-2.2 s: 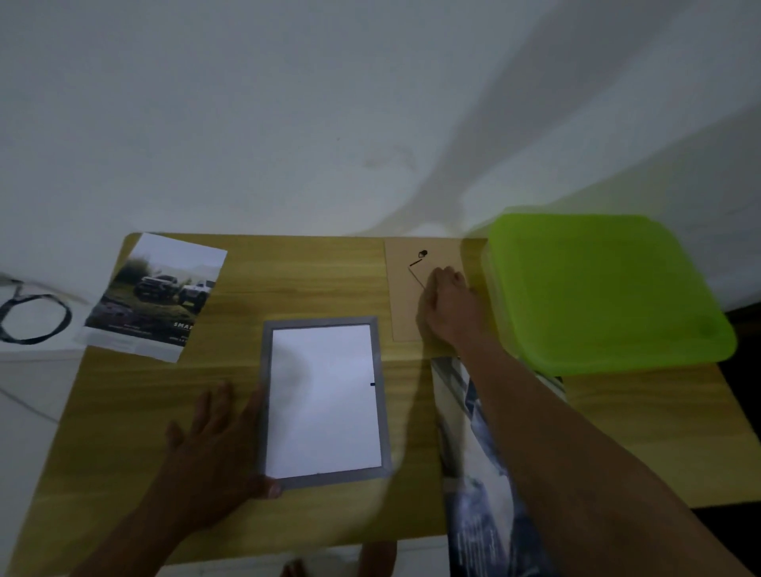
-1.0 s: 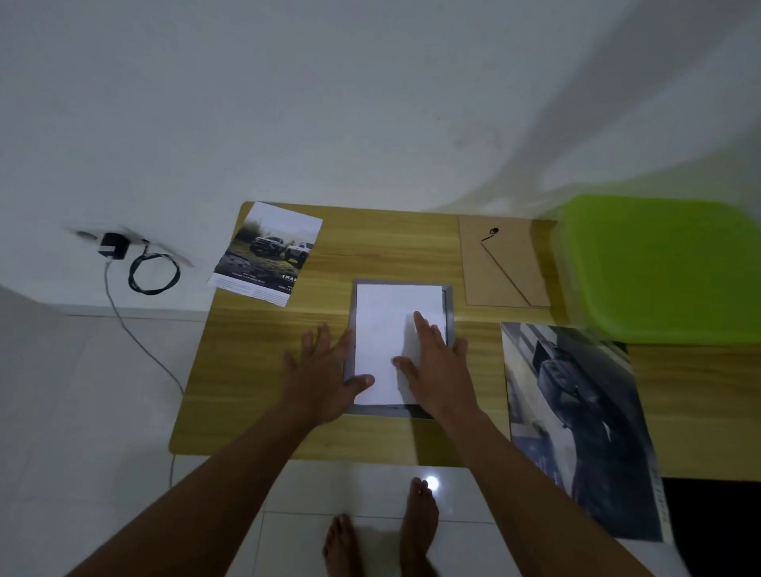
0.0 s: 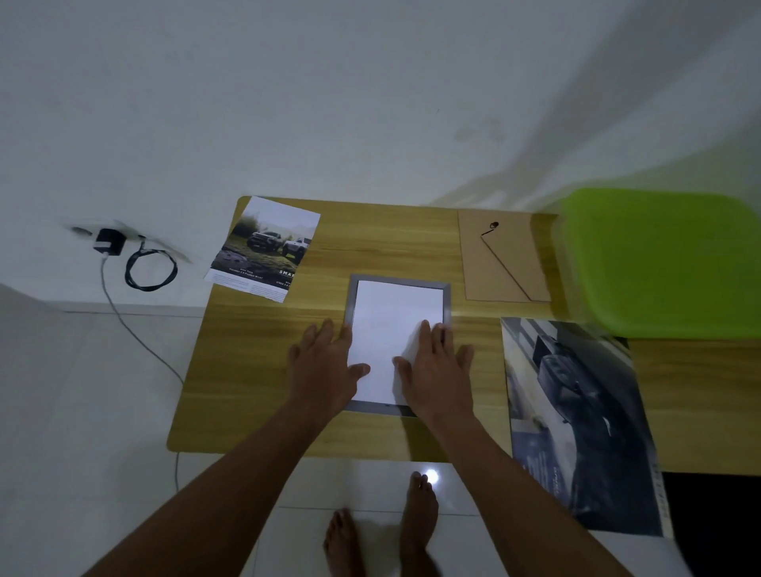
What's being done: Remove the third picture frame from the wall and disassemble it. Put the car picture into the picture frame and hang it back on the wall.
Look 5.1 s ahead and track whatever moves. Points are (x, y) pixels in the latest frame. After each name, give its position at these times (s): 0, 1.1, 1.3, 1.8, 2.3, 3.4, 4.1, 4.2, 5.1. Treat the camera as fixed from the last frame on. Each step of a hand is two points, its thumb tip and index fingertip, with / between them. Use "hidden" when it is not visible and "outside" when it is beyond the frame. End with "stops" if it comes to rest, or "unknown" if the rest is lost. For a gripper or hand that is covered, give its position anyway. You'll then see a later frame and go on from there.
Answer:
leaf and triangle picture: (397, 343) (386, 313) (385, 291) (444, 341) (539, 403) (565, 404) (561, 397) stops
small car picture: (265, 247) (265, 247) (265, 247) (265, 247) (265, 247) (265, 247) (269, 248) (271, 248) (282, 256)
left hand: (366, 361)/(345, 320) (359, 309)/(348, 274) (363, 291)/(353, 268) (401, 348)/(383, 298) (502, 407)/(510, 361) (513, 378)/(501, 345) (247, 274)/(238, 259) (240, 265)/(230, 253) (259, 257)/(267, 231)
right hand: (398, 352)/(429, 317) (357, 375)/(379, 330) (407, 355)/(401, 323) (474, 387)/(501, 337) (590, 433)/(589, 396) (580, 391)/(579, 371) (296, 273)/(305, 261) (278, 263)/(296, 243) (270, 204)/(267, 225)

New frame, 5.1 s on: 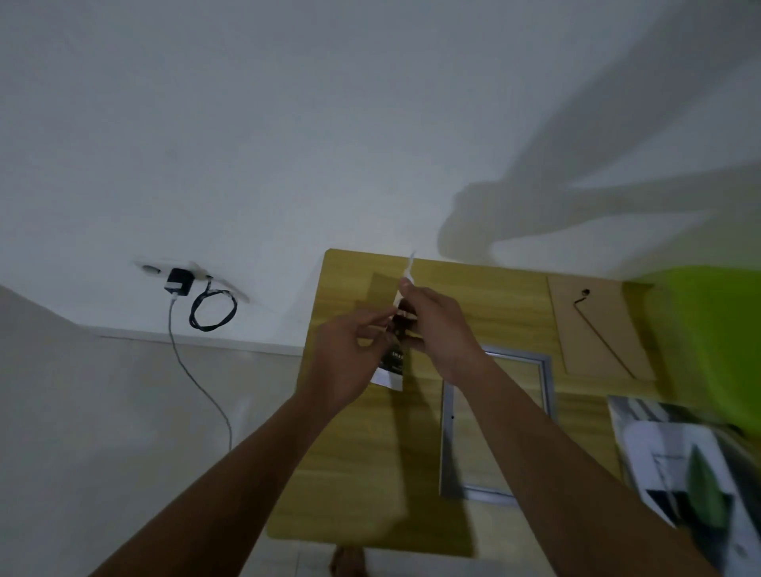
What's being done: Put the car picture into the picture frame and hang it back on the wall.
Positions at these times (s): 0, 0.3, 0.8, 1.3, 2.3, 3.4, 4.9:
brown frame backing board: (598, 328) (598, 328) (598, 328) (598, 328) (590, 327) (523, 409) (509, 424)
small car picture: (397, 327) (449, 342) (502, 433) (497, 427) (499, 421) (499, 421) hidden
left hand: (386, 334)/(395, 306) (464, 359)/(458, 336) (472, 428)/(476, 383) (476, 444)/(457, 395) (446, 427)/(441, 388) (450, 424)/(452, 372) (452, 423)/(451, 371)
right hand: (401, 279)/(390, 298) (496, 339)/(484, 328) (549, 414)/(550, 395) (523, 439)/(528, 404) (587, 324)/(599, 324) (524, 401)/(549, 391) (496, 416)/(527, 396)

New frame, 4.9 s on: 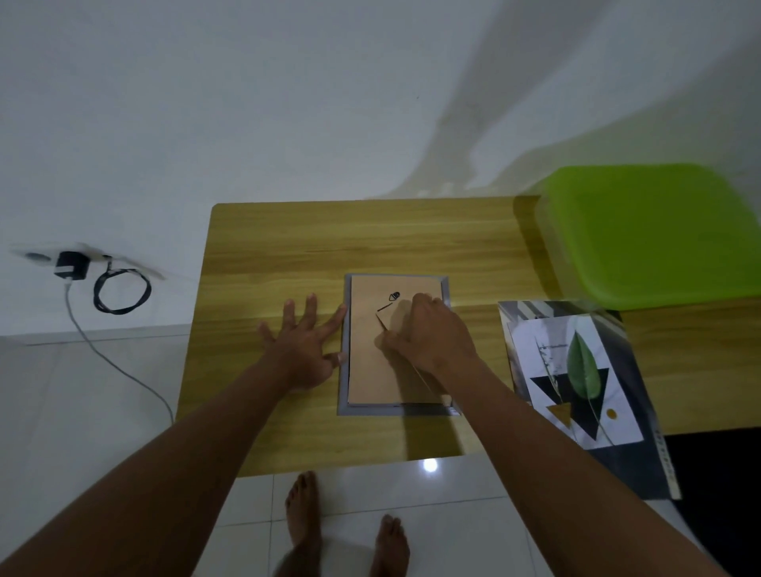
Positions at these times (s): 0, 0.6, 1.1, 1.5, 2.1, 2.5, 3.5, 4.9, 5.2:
right hand: (380, 333)/(413, 312) (386, 335)/(414, 318) (393, 378)/(403, 326) (393, 398)/(406, 341) (388, 398)/(402, 346) (394, 382)/(408, 341) (354, 336)/(417, 297) (405, 308)/(408, 269) (434, 338)/(449, 331)

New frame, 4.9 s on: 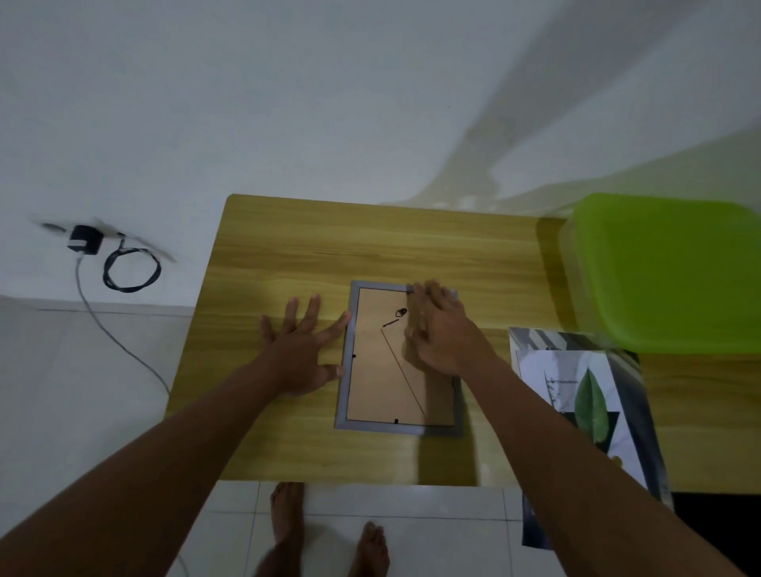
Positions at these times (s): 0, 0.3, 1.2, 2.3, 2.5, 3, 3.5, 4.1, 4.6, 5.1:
small grey-white picture frame: (401, 356) (402, 356) (418, 304) outside hidden hidden hidden hidden hidden hidden
brown frame backing board: (401, 356) (402, 356) (418, 304) hidden hidden hidden hidden hidden hidden hidden
left hand: (346, 369)/(349, 309) (347, 363)/(345, 326) (364, 365)/(342, 269) unknown
right hand: (411, 324)/(418, 283) (437, 359)/(454, 353) (471, 328)/(494, 288) unknown

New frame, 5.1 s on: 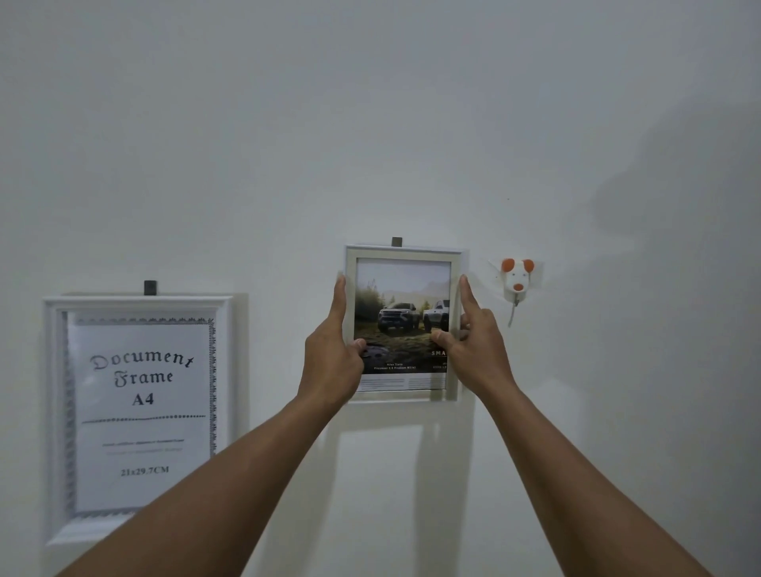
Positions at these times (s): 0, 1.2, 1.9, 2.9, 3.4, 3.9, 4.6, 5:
left hand: (358, 339)/(339, 273) (355, 325)/(333, 272) (359, 326)/(331, 276) (350, 315)/(330, 273) (348, 319)/(339, 283) (347, 320)/(337, 284) (348, 318)/(348, 285) (336, 327)/(317, 303)
right hand: (434, 327)/(469, 272) (443, 327)/(464, 293) (444, 322)/(464, 287) (438, 319)/(466, 287) (432, 319)/(464, 287) (432, 319)/(463, 286) (432, 318)/(465, 286) (446, 329)/(472, 301)

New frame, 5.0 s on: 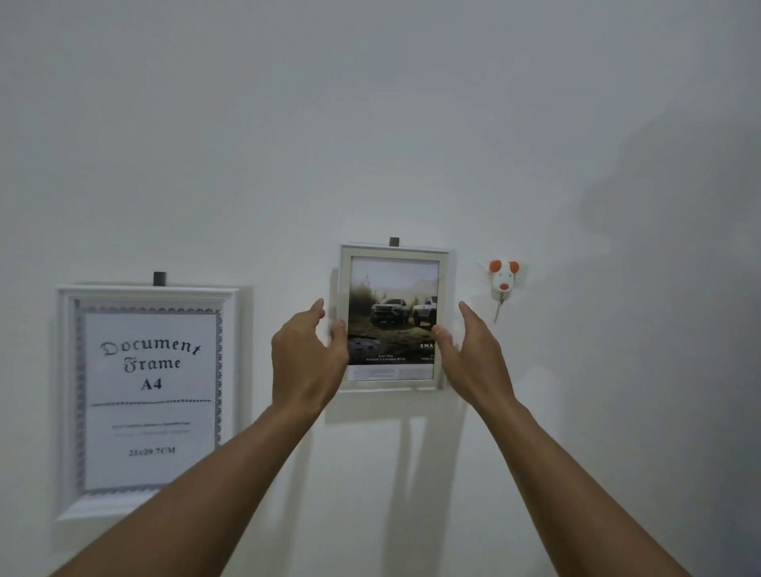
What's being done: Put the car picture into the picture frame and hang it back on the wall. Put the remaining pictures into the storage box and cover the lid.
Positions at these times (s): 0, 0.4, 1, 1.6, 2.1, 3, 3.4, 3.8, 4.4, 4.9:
left hand: (339, 319)/(320, 297) (354, 499)/(341, 488) outside outside outside outside outside outside outside outside
right hand: (439, 323)/(462, 298) (435, 493)/(461, 469) outside outside outside outside outside outside outside outside

